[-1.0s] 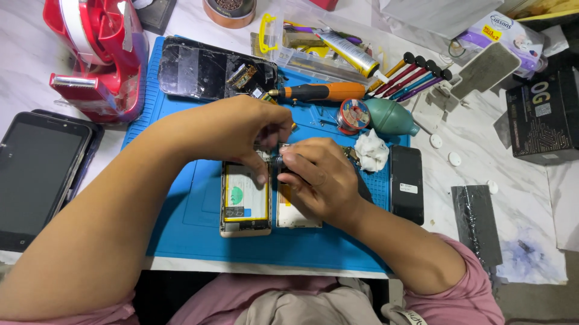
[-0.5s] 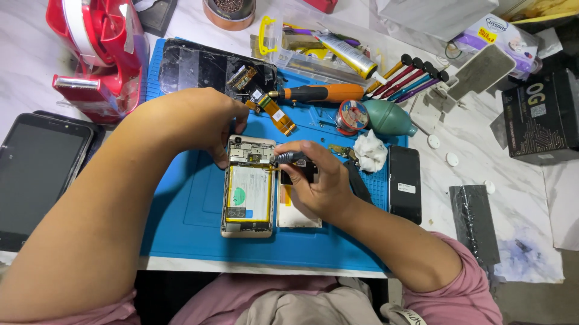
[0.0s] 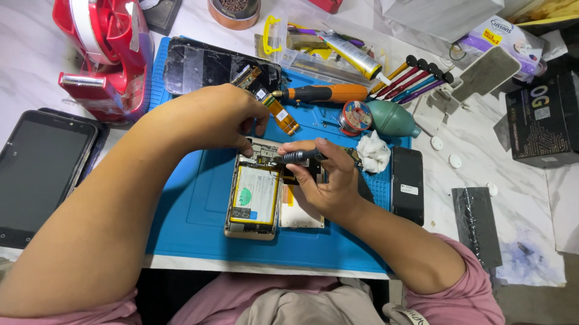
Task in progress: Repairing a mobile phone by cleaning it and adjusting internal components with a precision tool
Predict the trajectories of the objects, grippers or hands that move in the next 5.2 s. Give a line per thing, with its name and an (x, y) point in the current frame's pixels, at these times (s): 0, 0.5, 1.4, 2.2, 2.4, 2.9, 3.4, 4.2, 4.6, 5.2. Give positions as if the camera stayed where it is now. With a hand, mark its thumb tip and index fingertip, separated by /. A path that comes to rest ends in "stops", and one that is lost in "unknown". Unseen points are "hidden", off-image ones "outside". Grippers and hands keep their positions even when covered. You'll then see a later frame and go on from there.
dark precision screwdriver: (299, 156) (324, 146) (286, 163) (267, 172) (276, 160) (278, 162) (280, 162) (273, 166) stops
left hand: (252, 157)/(254, 137) (292, 164)/(283, 154) (247, 161)/(247, 138) (248, 161)/(248, 135) stops
right hand: (287, 165)/(315, 137) (308, 156)/(352, 128) (276, 172)/(299, 145) (268, 175)/(268, 157) (268, 169)/(267, 145) (278, 167)/(280, 145) (272, 171)/(281, 141) (270, 177)/(277, 152) (274, 176)/(273, 162) (272, 176)/(278, 151)

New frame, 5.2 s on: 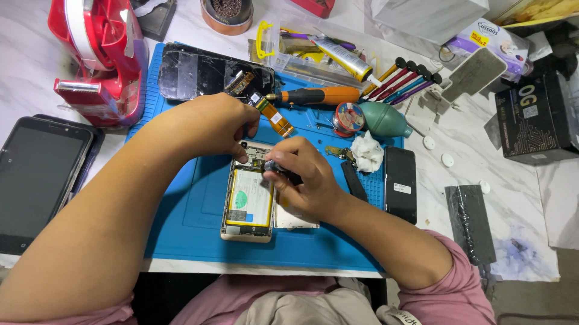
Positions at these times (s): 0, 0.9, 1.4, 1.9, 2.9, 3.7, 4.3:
dark precision screwdriver: (271, 166) (297, 149) (313, 145) (302, 147) (307, 130) (322, 131) (325, 122)
orange flex cable with small board: (262, 104) (275, 122) stops
left hand: (245, 163)/(247, 138) (263, 169)/(263, 154) (278, 165)/(271, 158) (264, 159)/(261, 155) (264, 169)/(263, 166) (261, 171)/(271, 172) (266, 167)/(275, 171)
right hand: (268, 177)/(272, 152) (286, 159)/(314, 124) (300, 155)/(341, 118) (290, 156)/(321, 119) (296, 140)/(323, 95) (310, 142)/(333, 94) (314, 132)/(339, 91)

